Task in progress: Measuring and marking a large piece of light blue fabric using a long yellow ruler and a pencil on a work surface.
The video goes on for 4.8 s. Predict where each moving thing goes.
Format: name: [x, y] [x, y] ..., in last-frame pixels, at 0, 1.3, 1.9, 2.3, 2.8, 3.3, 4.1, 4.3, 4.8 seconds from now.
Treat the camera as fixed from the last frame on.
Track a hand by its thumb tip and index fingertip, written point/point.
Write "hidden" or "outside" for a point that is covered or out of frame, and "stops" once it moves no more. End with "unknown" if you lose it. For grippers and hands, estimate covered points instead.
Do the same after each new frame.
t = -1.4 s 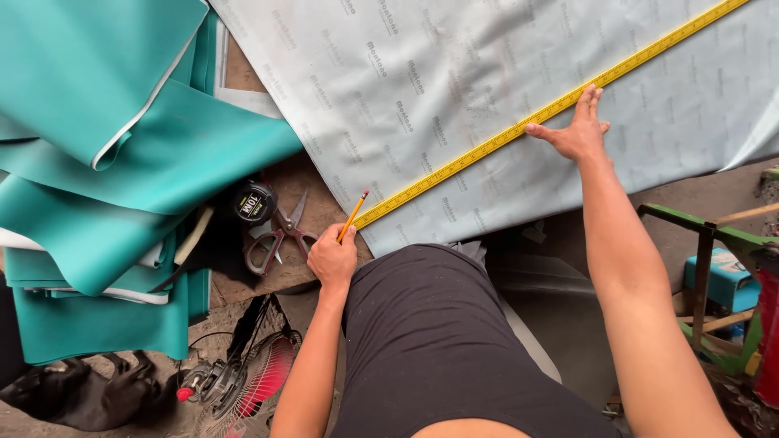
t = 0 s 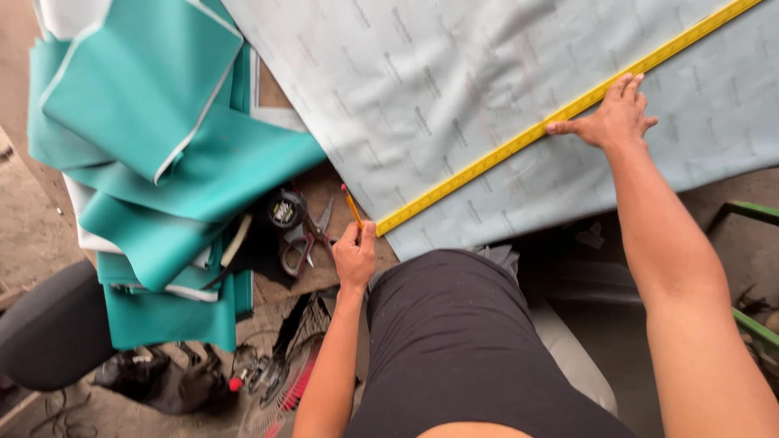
long yellow ruler: [587, 100] [571, 112] [568, 112] [587, 102] [650, 60] [668, 44] [666, 48] [657, 50] [674, 45]
orange pencil: [353, 209] [357, 241] [360, 235] [425, 193] [538, 116] [557, 98] [659, 36] [610, 66] outside
left hand: [369, 224]/[372, 236] [370, 233]/[378, 229] [377, 226]/[383, 223] [441, 186]/[448, 181] [553, 116]/[562, 110] [579, 94]/[586, 91] [677, 35]/[682, 33] [635, 62]/[642, 58] outside
right hand: [547, 125]/[633, 74] [549, 123]/[637, 75] [547, 124]/[636, 75] [547, 124]/[636, 75] [546, 127]/[625, 76] [541, 129]/[622, 74] [539, 133]/[619, 78] [538, 131]/[616, 79] [549, 142]/[622, 81]

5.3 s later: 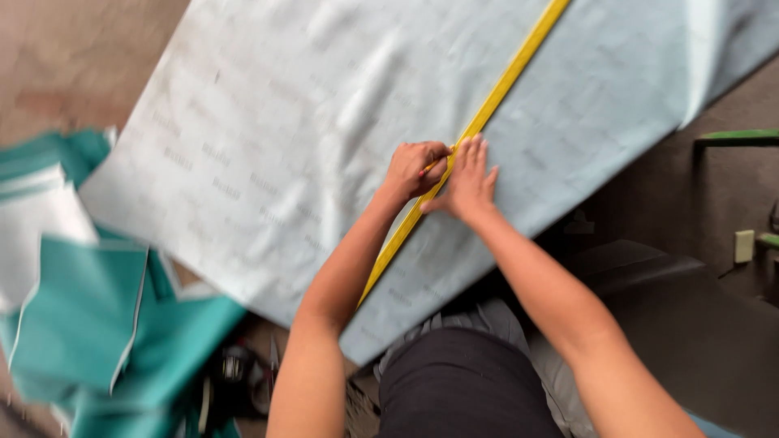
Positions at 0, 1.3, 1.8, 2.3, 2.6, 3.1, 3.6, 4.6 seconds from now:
long yellow ruler: [471, 131] [455, 199] [455, 199] [455, 199] [455, 199] [455, 199] [485, 168] [485, 183]
orange pencil: [432, 164] [308, 372] [284, 362] [352, 327] [375, 267] [424, 267] [435, 209] [260, 267]
scissors with dark red handles: [268, 380] [257, 392] [255, 399] [355, 364] [396, 293] [295, 328] stops
large light blue fabric: [432, 109] [432, 109] [432, 109] [432, 109] [432, 109] [513, 32] [516, 4] [495, 11]
left hand: [444, 159]/[447, 157] [303, 365]/[274, 370] [294, 362]/[274, 363] [368, 329]/[348, 318] [383, 269]/[356, 261] [420, 258]/[407, 254] [431, 220]/[424, 216] [274, 272]/[270, 275]
right hand: [421, 211]/[466, 141] [442, 248]/[461, 205] [434, 286]/[460, 243] [481, 293]/[488, 258] [521, 272]/[524, 254] [505, 234]/[521, 253] [496, 235]/[501, 252] [499, 236]/[503, 255]

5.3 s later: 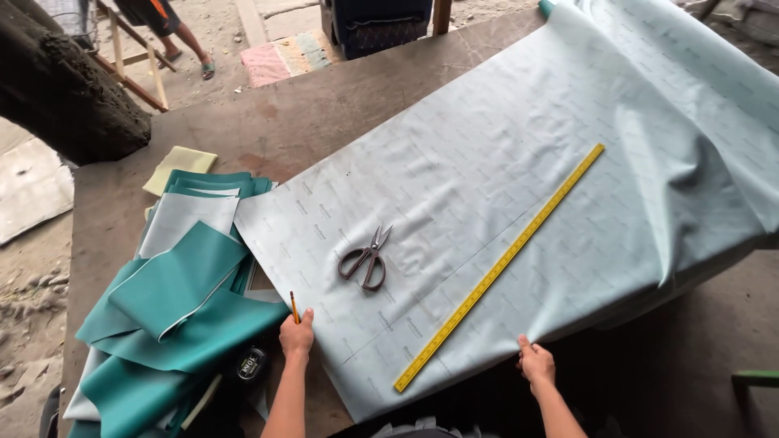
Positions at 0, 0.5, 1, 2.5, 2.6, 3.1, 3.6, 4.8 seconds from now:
long yellow ruler: [502, 264] [502, 264] [502, 264] [576, 214] [578, 208] [600, 175] [602, 185] [602, 185]
orange pencil: [295, 309] [263, 339] [246, 357] [511, 285] [517, 278] [546, 233] [671, 238] [668, 264]
large light blue fabric: [511, 195] [507, 220] [511, 221] [479, 193] [479, 193] [479, 193] [596, 159] [589, 164]
left hand: [310, 309]/[309, 325] [277, 344]/[269, 356] [262, 356]/[252, 372] [523, 299]/[509, 295] [529, 290]/[515, 286] [554, 235]/[546, 240] [687, 239]/[661, 238] [685, 259]/[659, 272]
right hand: [520, 334]/[521, 357] [516, 369]/[516, 392] [511, 371]/[514, 393] [754, 413]/[741, 423] [770, 392]/[757, 402] outside outside outside

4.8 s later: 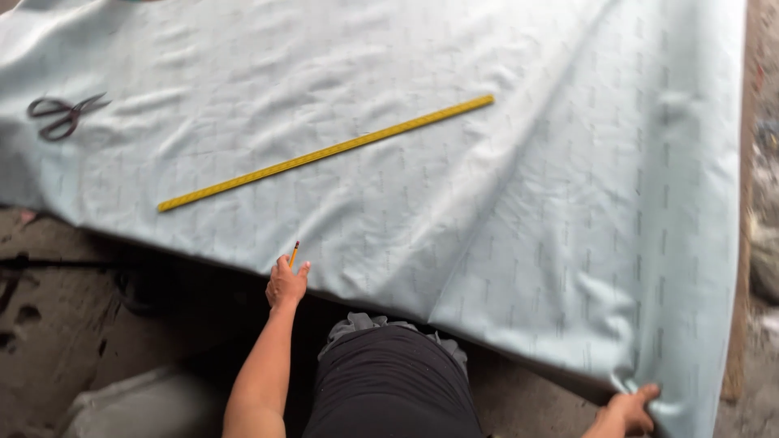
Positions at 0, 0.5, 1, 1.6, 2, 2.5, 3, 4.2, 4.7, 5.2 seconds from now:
long yellow ruler: [329, 151] [329, 151] [329, 151] [288, 149] [184, 134] [74, 154] [134, 177] [219, 285] [229, 340] [294, 238]
orange pencil: [293, 255] [218, 284] [147, 289] [86, 169] [78, 118] [31, 133] outside hidden hidden [192, 233]
scissors with dark red handles: [68, 113] [68, 113] [68, 113] [68, 113] [81, 114] [89, 152] [139, 178] [242, 277] [263, 306] [277, 283]
large light blue fabric: [389, 140] [372, 126] [372, 126] [372, 126] [372, 126] [372, 126] [145, 97] hidden [245, 165] [219, 163]
left hand: [307, 261]/[286, 257] [219, 289]/[224, 287] [146, 290]/[153, 287] [85, 176]/[75, 160] [80, 138]/[64, 112] [63, 174]/[91, 164] outside unknown

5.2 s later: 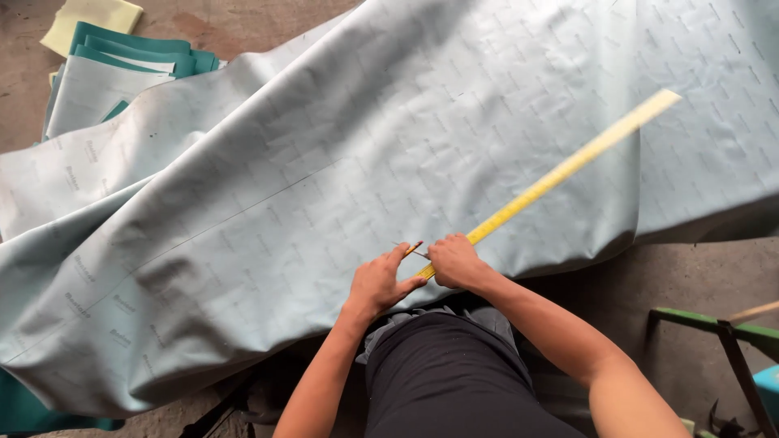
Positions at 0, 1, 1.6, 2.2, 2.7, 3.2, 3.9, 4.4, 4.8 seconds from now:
long yellow ruler: [529, 195] [518, 111] [489, 106] [493, 108] [491, 77] [474, 67] [451, 73] stops
orange pencil: [410, 251] [406, 222] [387, 211] [361, 191] [373, 157] [323, 171] [336, 165] stops
scissors with dark red handles: [474, 268] [459, 225] stops
large light blue fabric: [408, 164] [518, 114] [517, 112] [416, 166] stops
left hand: [424, 282]/[408, 248] [421, 226]/[402, 221] [396, 215]/[382, 211] [368, 190]/[355, 181] [365, 153]/[363, 151] [323, 162]/[315, 164] [328, 153]/[321, 159] [332, 155]/[317, 157] [330, 157]/[325, 155]
right hand: [441, 270]/[438, 263] [691, 193]/[681, 219] [759, 205]/[737, 215] [631, 151]/[659, 145] [478, 99]/[500, 79] [484, 85]/[513, 65] [493, 58]/[520, 48] stops

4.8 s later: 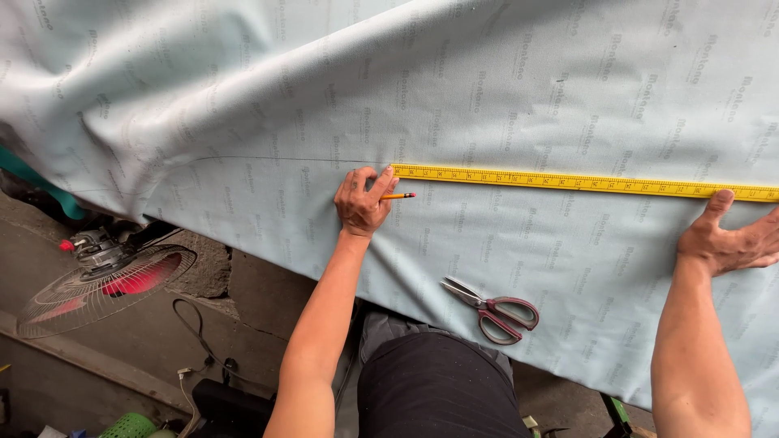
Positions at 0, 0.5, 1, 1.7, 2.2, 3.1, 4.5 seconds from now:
long yellow ruler: [633, 186] [637, 183] [635, 182] [722, 188] [695, 189] [709, 195] [738, 193]
right hand: [727, 191]/outside [725, 189]/outside [725, 189]/outside [730, 192]/outside [775, 196]/outside stops

